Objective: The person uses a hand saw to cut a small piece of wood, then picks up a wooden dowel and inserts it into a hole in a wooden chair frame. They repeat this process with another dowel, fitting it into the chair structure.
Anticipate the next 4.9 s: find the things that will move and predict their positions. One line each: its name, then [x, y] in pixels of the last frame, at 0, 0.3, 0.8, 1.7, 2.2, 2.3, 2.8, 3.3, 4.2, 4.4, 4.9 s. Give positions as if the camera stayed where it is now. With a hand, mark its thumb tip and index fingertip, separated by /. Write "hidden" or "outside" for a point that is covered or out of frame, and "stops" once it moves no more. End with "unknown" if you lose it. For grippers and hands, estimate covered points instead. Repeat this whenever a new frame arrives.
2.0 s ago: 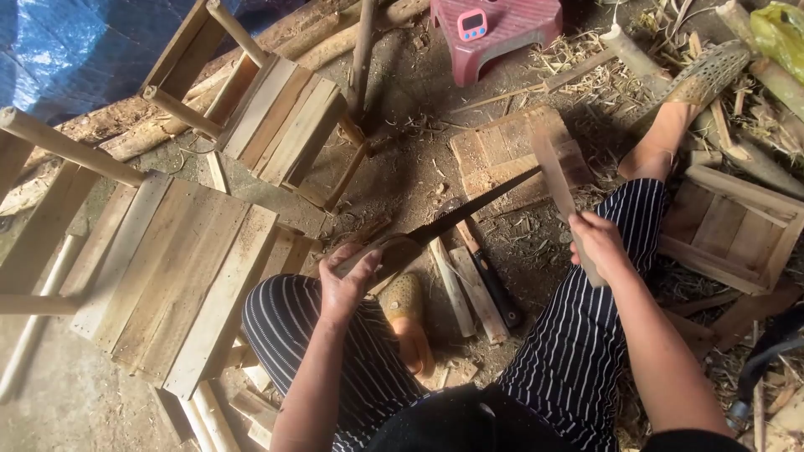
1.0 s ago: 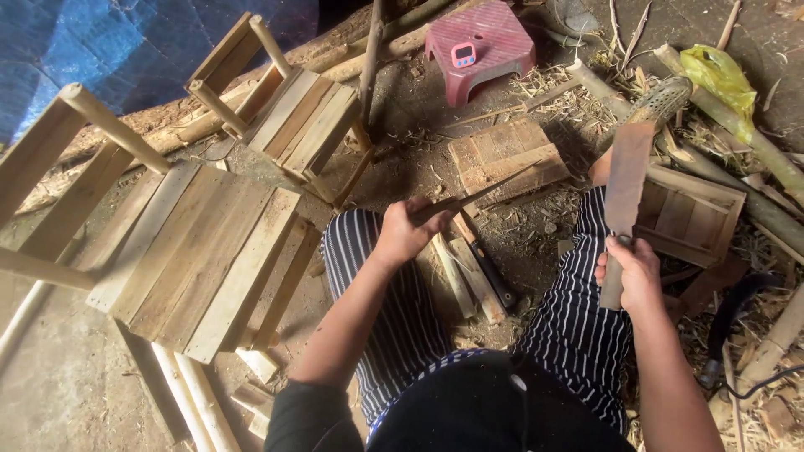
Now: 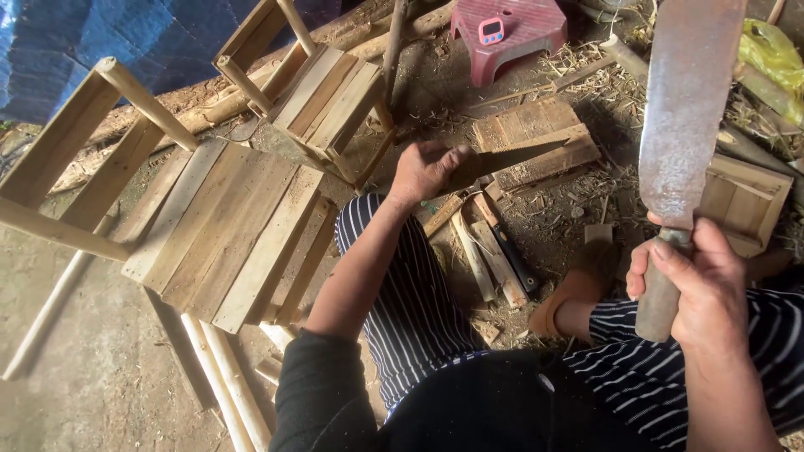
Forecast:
hand saw with wooden handle: [490, 163] [487, 122] [486, 104] [498, 97] [499, 98] [497, 95] [493, 105] [491, 96] [495, 103] [497, 105] [491, 108]
cleaver knife with wooden handle: [676, 163] [696, 74] [599, 108] [555, 138] [563, 151] [555, 145] [586, 129] [571, 161] [575, 58] outside [409, 72]
left hand: [466, 152]/[454, 160] [444, 90]/[440, 106] [433, 78]/[431, 81] [432, 88]/[430, 94] [436, 83]/[432, 92] [438, 86]/[435, 97] [423, 86]/[420, 96] [426, 83]/[423, 93] [427, 82]/[425, 91] [422, 84]/[426, 87] [421, 87]/[421, 92]
right hand: [660, 249]/[653, 216] [684, 140]/[668, 121] [599, 126]/[600, 124] [560, 148]/[556, 155] [567, 157]/[564, 168] [558, 151]/[556, 156] [591, 133]/[585, 151] [574, 167]/[575, 181] [568, 61]/[580, 50] [548, 59]/outside [523, 168]/[514, 76]

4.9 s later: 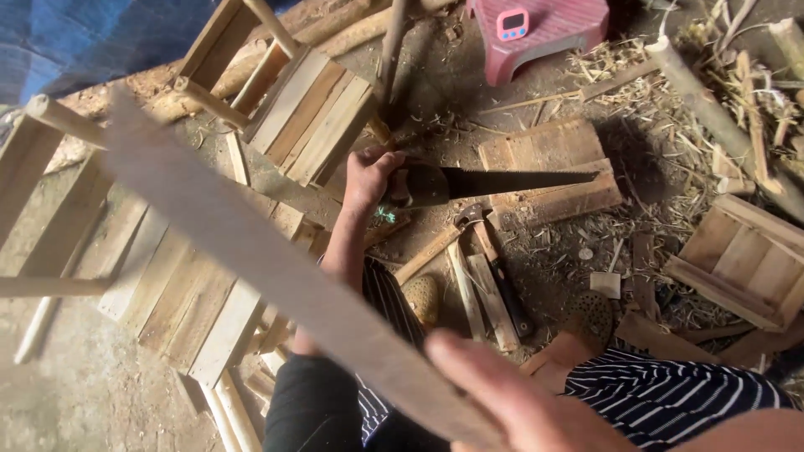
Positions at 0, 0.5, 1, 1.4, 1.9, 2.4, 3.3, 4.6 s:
cleaver knife with wooden handle: [327, 308] [590, 227] [565, 242] [554, 209] [562, 218] [577, 241] [563, 198] [558, 195]
left hand: [394, 158]/[397, 156] [411, 160]/[410, 160] [411, 163]/[411, 160] [410, 163]/[407, 168] [415, 166]/[410, 173] [403, 157]/[400, 166] [413, 165]/[409, 172] [410, 164]/[406, 172]
right hand: outside/[455, 350] [593, 243]/[601, 204] [567, 258]/[572, 223] [555, 212]/[563, 178] [560, 221]/[574, 185] [583, 249]/[585, 212] [565, 202]/[571, 169] [559, 203]/[562, 164]

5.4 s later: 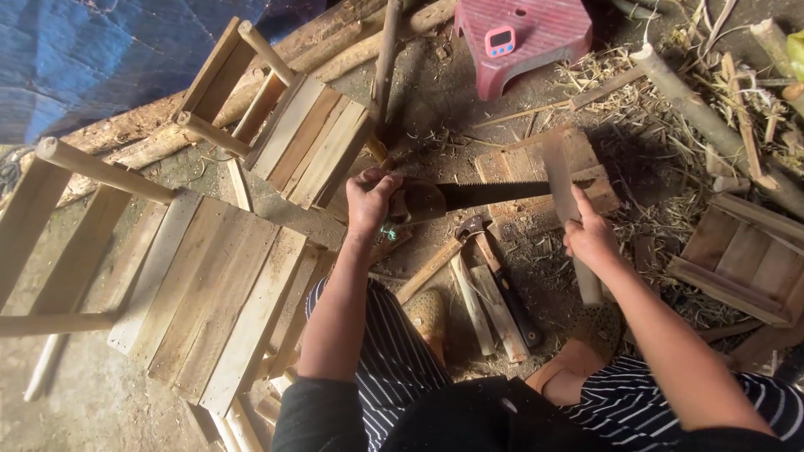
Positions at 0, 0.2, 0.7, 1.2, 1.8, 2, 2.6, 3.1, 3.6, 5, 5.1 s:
cleaver knife with wooden handle: [568, 213] [588, 251] [581, 225] [587, 211] [599, 209] [603, 224] [621, 217] [598, 215] [607, 236] [589, 213] [593, 218]
right hand: [569, 223]/[572, 189] [592, 264]/[589, 225] [583, 232]/[584, 199] [587, 215]/[596, 183] [601, 217]/[609, 180] [608, 237]/[610, 196] [624, 227]/[634, 190] [598, 223]/[603, 196] [614, 250]/[611, 208] [590, 220]/[592, 192] [596, 223]/[596, 195]

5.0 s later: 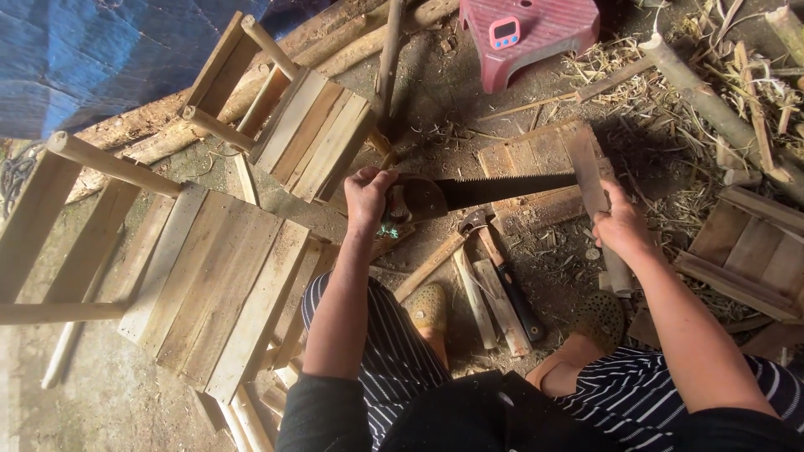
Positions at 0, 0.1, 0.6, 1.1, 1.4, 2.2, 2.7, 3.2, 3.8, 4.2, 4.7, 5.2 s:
cleaver knife with wooden handle: [597, 207] [601, 212] [598, 206] [600, 230] [594, 203] [606, 226] [597, 227] [578, 204] [579, 202] [579, 240] [565, 209] [563, 206]
right hand: [598, 214]/[600, 185] [604, 218]/[604, 188] [601, 214]/[605, 186] [603, 241]/[603, 208] [595, 211]/[600, 181] [612, 233]/[610, 194] [605, 238]/[602, 195] [580, 210]/[582, 180] [581, 208]/[584, 178] [585, 253]/[579, 217] [570, 217]/[570, 186] [565, 209]/[566, 176]

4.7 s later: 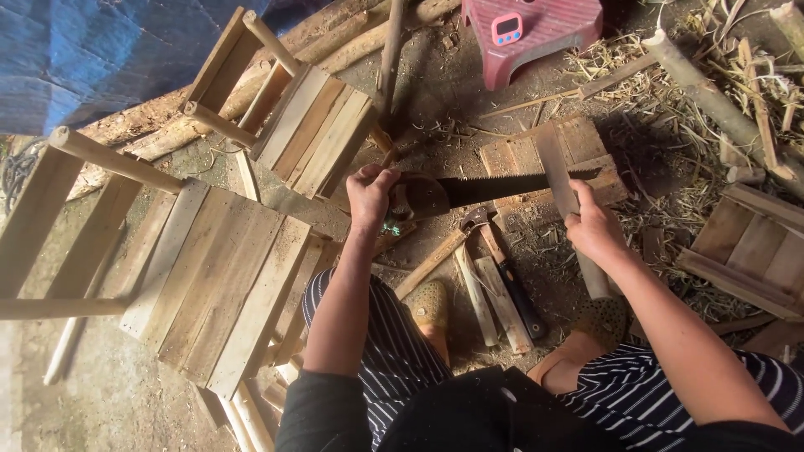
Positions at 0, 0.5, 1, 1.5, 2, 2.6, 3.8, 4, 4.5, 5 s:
cleaver knife with wooden handle: [568, 207] [566, 205] [571, 240] [554, 223] [536, 206] [532, 210] [569, 204] [556, 212] [564, 206] [568, 239]
right hand: [573, 215]/[574, 184] [568, 208]/[569, 175] [573, 247]/[568, 212] [560, 230]/[558, 196] [543, 211]/[542, 176] [536, 218]/[536, 181] [575, 218]/[579, 179] [558, 216]/[560, 184] [567, 209]/[570, 175] [573, 245]/[571, 212]

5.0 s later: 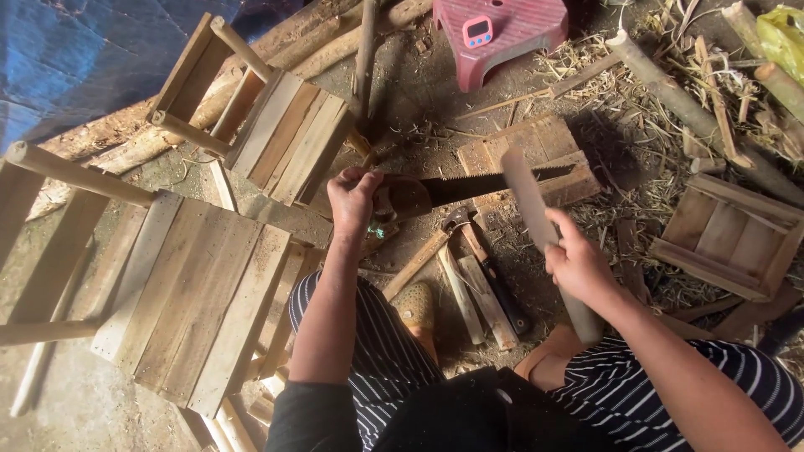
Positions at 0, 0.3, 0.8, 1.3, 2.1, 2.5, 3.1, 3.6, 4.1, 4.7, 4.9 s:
cleaver knife with wooden handle: [545, 239] [515, 208] [556, 199] [555, 243] [553, 243] [560, 213] [566, 203] [583, 200] [585, 226] [594, 217] [597, 215]
right hand: [550, 244]/[547, 211] [524, 216]/[522, 183] [561, 208]/[565, 175] [560, 256]/[558, 221] [561, 246]/[556, 214] [564, 222]/[564, 193] [571, 214]/[574, 187] [585, 209]/[589, 182] [588, 239]/[590, 209] [602, 234]/[602, 201] [603, 227]/[603, 196]

